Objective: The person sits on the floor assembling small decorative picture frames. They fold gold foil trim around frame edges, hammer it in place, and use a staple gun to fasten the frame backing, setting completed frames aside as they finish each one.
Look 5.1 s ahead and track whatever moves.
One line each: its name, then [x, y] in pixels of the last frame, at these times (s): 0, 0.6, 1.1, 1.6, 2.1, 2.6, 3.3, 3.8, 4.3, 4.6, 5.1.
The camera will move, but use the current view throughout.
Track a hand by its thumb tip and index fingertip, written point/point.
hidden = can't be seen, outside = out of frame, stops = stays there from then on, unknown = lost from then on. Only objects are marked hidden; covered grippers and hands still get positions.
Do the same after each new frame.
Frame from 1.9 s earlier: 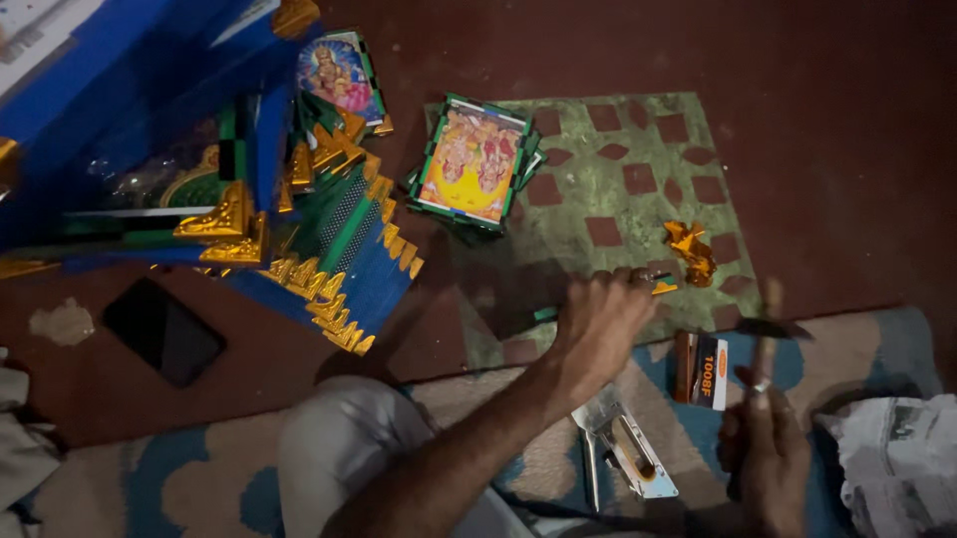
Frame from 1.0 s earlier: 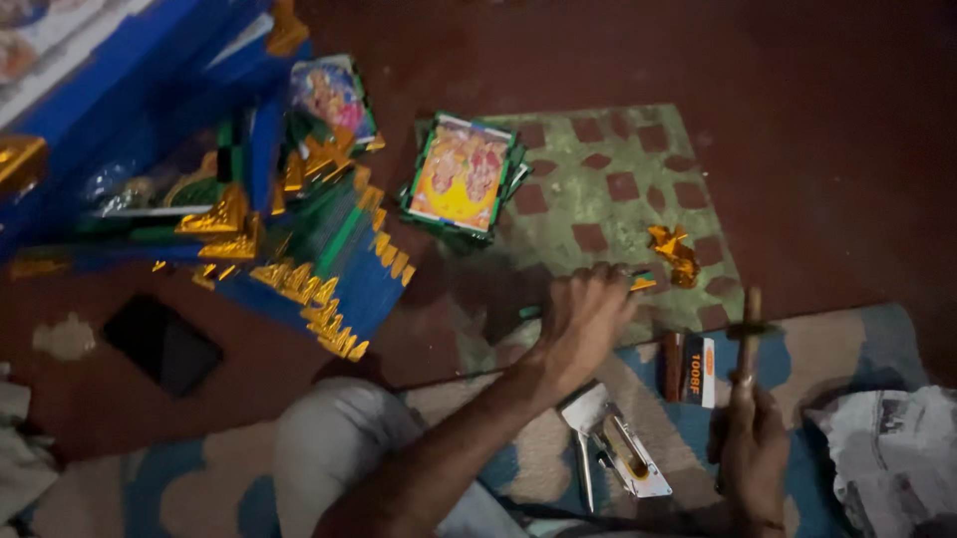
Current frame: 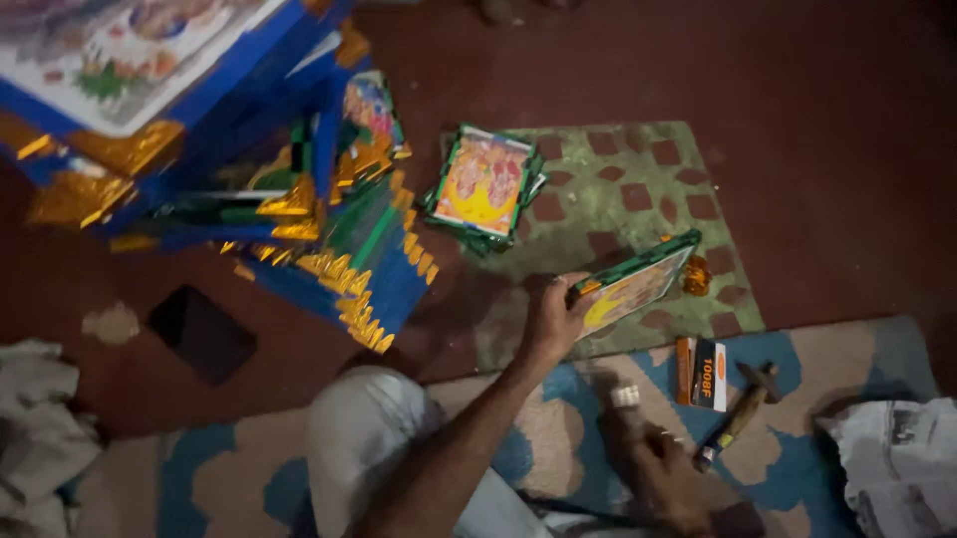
small wooden-handled hammer: [739, 417] [739, 417] [739, 417] [739, 417] [741, 409] [780, 409] [641, 330] [662, 329] [659, 340] [650, 339] [788, 402]
metal staple gun: [628, 426] [674, 379] [663, 365] [629, 432] [623, 453] stops
green and black picture frame: [636, 284] [669, 294] [672, 297] [665, 294] [664, 298] [665, 298] [671, 299] [672, 305] [673, 304] [676, 306] [660, 304]
left hand: [597, 296]/[586, 277] [615, 325]/[616, 302] [615, 331]/[622, 306] [619, 326]/[615, 301] [616, 329]/[610, 304] [619, 328]/[611, 302] [628, 329]/[614, 309] [626, 332]/[619, 308] [628, 333]/[621, 313] [630, 334]/[620, 311] [612, 327]/[604, 302]
right hand: [627, 441]/[645, 422] [677, 367]/[692, 374] [658, 357]/[691, 365] [629, 431]/[647, 440] [714, 396]/[748, 415] [777, 423]/[753, 423] [667, 360]/[665, 358] [679, 366]/[676, 359] [676, 371]/[683, 348] [667, 367]/[671, 346] [781, 400]/[768, 409]

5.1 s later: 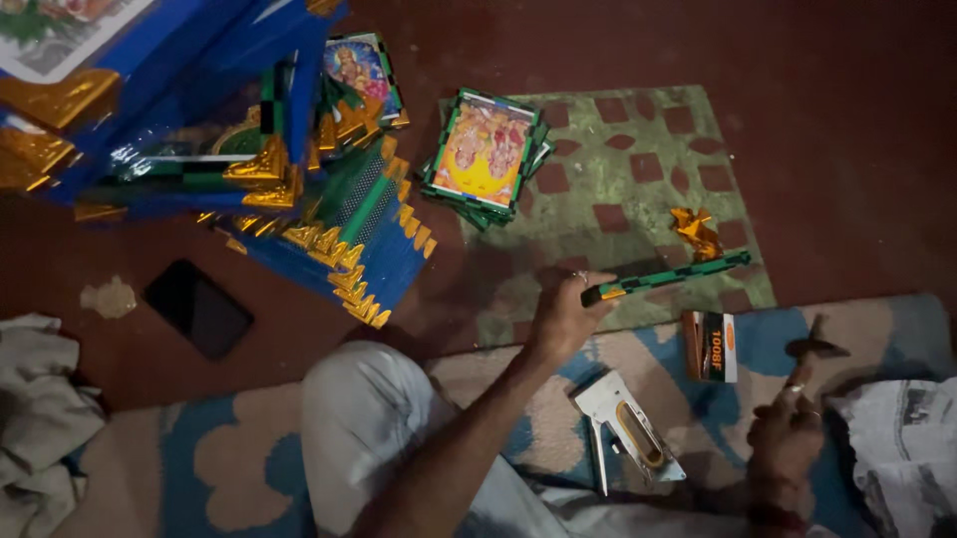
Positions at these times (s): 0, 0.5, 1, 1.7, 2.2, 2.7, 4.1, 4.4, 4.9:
small wooden-handled hammer: [799, 380] [781, 390] [771, 386] stops
metal staple gun: [625, 430] [625, 430] [625, 430] [625, 430] [625, 430] [625, 430] [614, 425] [620, 422] [702, 359]
green and black picture frame: [667, 278] [599, 281] [581, 292] [587, 289] [587, 286] [583, 287] [588, 287] [595, 287] [596, 288]
gold foil corner piece: hidden hidden hidden hidden hidden [683, 295] [663, 288] [670, 287] hidden
left hand: [616, 303]/[609, 277] [528, 295]/[532, 272] [580, 301]/[592, 275] [603, 302]/[607, 277] [607, 298]/[606, 276] [597, 301]/[606, 273] [650, 304]/[640, 289] [654, 305]/[650, 294] [652, 304]/[654, 303]
right hand: [791, 377]/[777, 386] [747, 373]/[760, 369] [692, 266]/[696, 257] [705, 246]/[714, 245] [644, 250]/[647, 236] [688, 300]/[697, 280] [630, 407]/[642, 398] [605, 452]/[638, 424] [721, 355]/[725, 381]

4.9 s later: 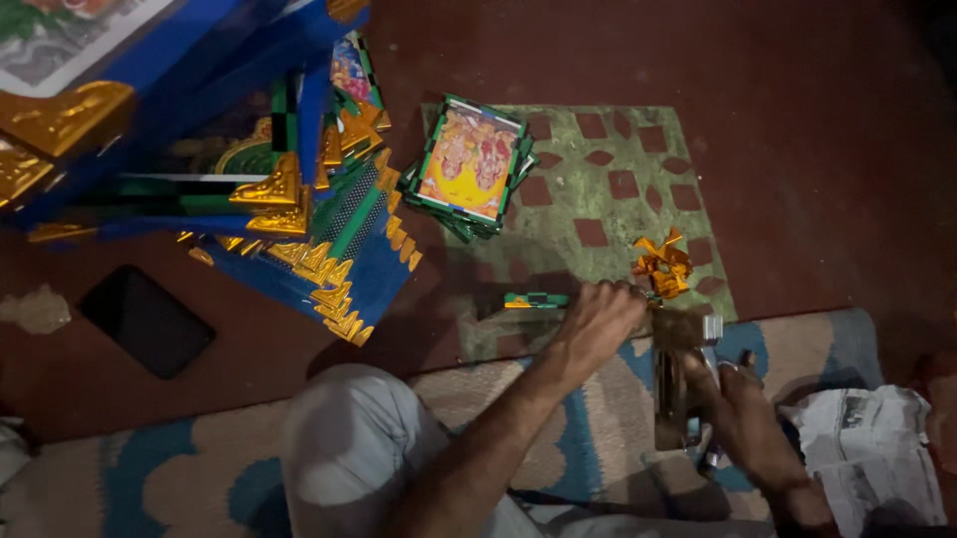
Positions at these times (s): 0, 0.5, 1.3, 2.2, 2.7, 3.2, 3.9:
small wooden-handled hammer: [743, 380] [743, 380] [743, 380] [741, 376] [712, 341] [689, 343] [725, 398]
metal staple gun: [686, 378] [686, 368] [613, 429] [612, 440] stops
green and black picture frame: [576, 302] [576, 309] [579, 313] [568, 313] [569, 313] [567, 313] [557, 309]
gold foil corner piece: hidden hidden [650, 303] [640, 304] [642, 303] [641, 302] [632, 297]
left hand: [629, 319]/[632, 318] [621, 312]/[626, 300] [633, 315]/[627, 305] [630, 318]/[620, 304] [631, 319]/[624, 301] stops
right hand: [695, 370]/[695, 393] [689, 354]/[697, 352] [598, 430]/[621, 423] [728, 402]/[701, 396] [694, 379]/[685, 373] [681, 365]/[675, 360] [719, 404]/[707, 413]

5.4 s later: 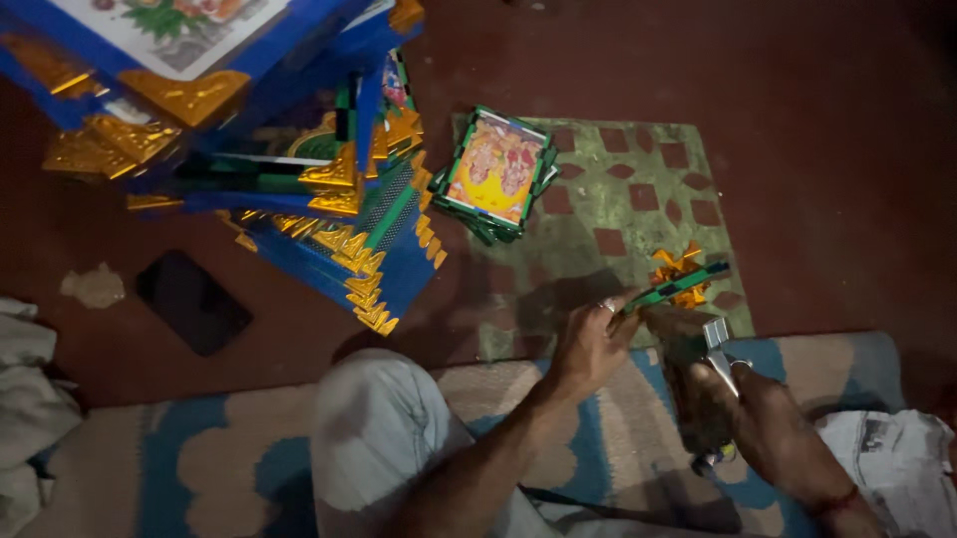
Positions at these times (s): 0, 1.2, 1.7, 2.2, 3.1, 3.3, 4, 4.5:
small wooden-handled hammer: hidden [743, 424] [747, 421] [728, 366] [687, 318] [727, 328] [779, 382] [780, 404]
metal staple gun: [701, 384] [632, 431] [628, 450] stops
green and black picture frame: [671, 290] [670, 284] [663, 287] [662, 284] [669, 294] [662, 296] [649, 293] [592, 305]
gold foil corner piece: hidden [635, 306] [627, 305] [626, 304] [634, 310] [635, 310] [608, 292] [550, 295]
left hand: [637, 317]/[641, 287] [638, 313]/[641, 282] [632, 312]/[629, 283] [634, 309]/[631, 284] [635, 314]/[631, 292] [637, 317]/[634, 291] [615, 304]/[614, 279] [557, 306]/[563, 274]
right hand: [701, 371]/[717, 404] [629, 437]/[650, 433] [723, 410]/[734, 436] [732, 405]/[703, 407] [702, 370]/[689, 375] [705, 374]/[695, 373] [758, 405]/[744, 410] [696, 354]/[698, 351]

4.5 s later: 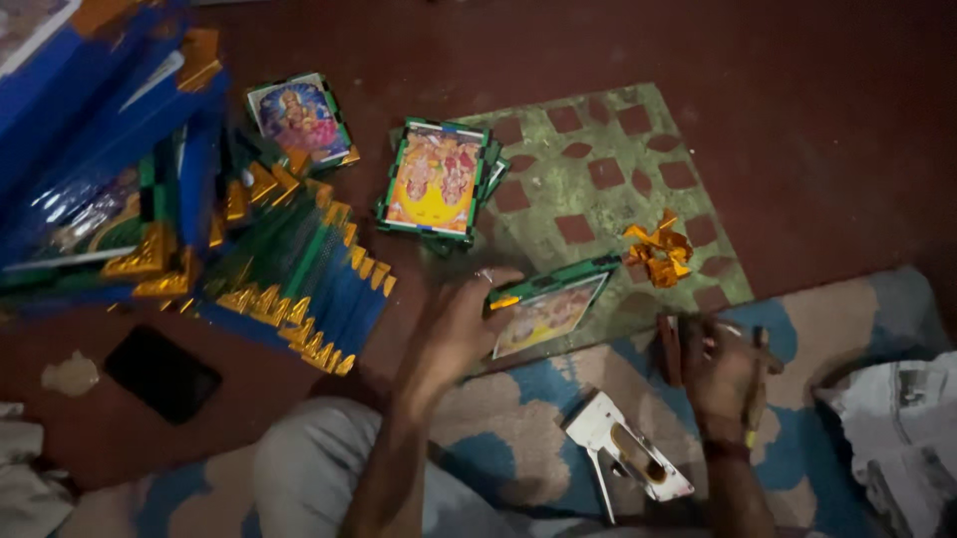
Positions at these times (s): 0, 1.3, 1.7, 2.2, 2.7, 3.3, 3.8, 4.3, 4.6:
green and black picture frame: [550, 303] [565, 304] [567, 305] [557, 308] [566, 336] [562, 338] [567, 323] stops
gold foil corner piece: [504, 302] hidden hidden [489, 317] [504, 350] [499, 351] [502, 341] [503, 343] [521, 350]
gold foil corner piece: hidden [633, 280] [631, 280] [619, 299] [627, 329] [625, 331] [630, 318] [627, 312] [632, 306]
left hand: [513, 312]/[514, 276] [535, 301]/[542, 276] [541, 305]/[547, 278] [610, 309]/[600, 287] [621, 322]/[610, 310] [621, 323]/[612, 309] [625, 340]/[641, 302] [616, 327]/[616, 311] [615, 318]/[611, 319]
right hand: [692, 329]/[697, 324] [648, 283]/[644, 269] [631, 288]/[627, 260] [622, 310]/[620, 277] [634, 327]/[638, 306] [626, 328]/[622, 310] [631, 310]/[625, 304] [639, 305]/[628, 296] [645, 400]/[642, 400]

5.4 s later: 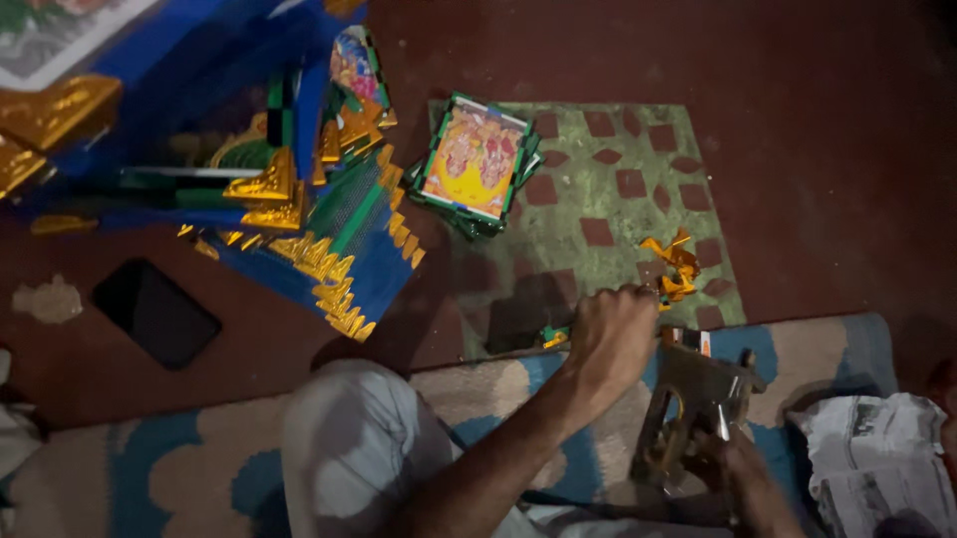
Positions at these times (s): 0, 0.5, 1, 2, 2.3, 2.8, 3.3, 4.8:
small wooden-handled hammer: [743, 393] [743, 393] [743, 393] [743, 393] [735, 408] [730, 359] [714, 341] [734, 418]
metal staple gun: [688, 418] [701, 389] [703, 379] [607, 443] [618, 450] [618, 450] [618, 450] [597, 433]
green and black picture frame: [603, 318] [604, 323] [604, 323] [592, 323] [590, 323] [592, 325] [595, 326] [633, 256]
gold foil corner piece: [664, 306] hidden hidden [652, 308] [648, 308] [653, 311] [657, 311] [586, 282]
left hand: [635, 323]/[640, 316] [640, 324]/[643, 319] [641, 328]/[639, 327] [634, 320]/[633, 310] [634, 322]/[629, 312] [639, 322]/[635, 313] [636, 323]/[635, 321] [590, 289]/[586, 262]
right hand: [717, 432]/[703, 419] [712, 371]/[736, 412] [701, 357]/[726, 377] [600, 436]/[607, 441] [715, 403]/[734, 417] [729, 403]/[710, 384] [700, 380]/[691, 366] [565, 458]/[598, 429]

